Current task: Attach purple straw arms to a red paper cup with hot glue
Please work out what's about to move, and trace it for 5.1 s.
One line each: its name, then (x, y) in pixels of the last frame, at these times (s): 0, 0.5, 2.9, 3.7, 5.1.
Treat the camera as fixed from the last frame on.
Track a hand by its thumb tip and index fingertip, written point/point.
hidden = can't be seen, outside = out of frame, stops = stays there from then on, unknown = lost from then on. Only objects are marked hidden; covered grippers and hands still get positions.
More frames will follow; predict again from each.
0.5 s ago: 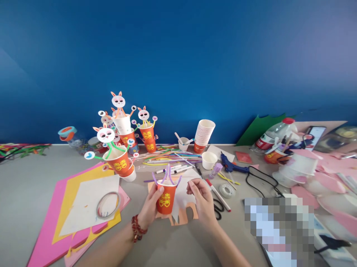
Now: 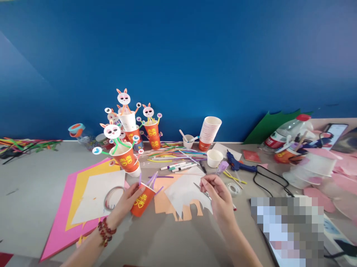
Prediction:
red paper cup with purple straws: (142, 200) (144, 196) (142, 193) stops
left hand: (145, 187)/(146, 185) (143, 186)/(141, 179) (179, 182)/(185, 180) (176, 185)/(184, 182) (170, 203)/(185, 196)
right hand: (205, 180)/(203, 182) (200, 208)/(194, 203) (154, 241)/(148, 217) (170, 251)/(162, 241) (209, 207)/(202, 196)

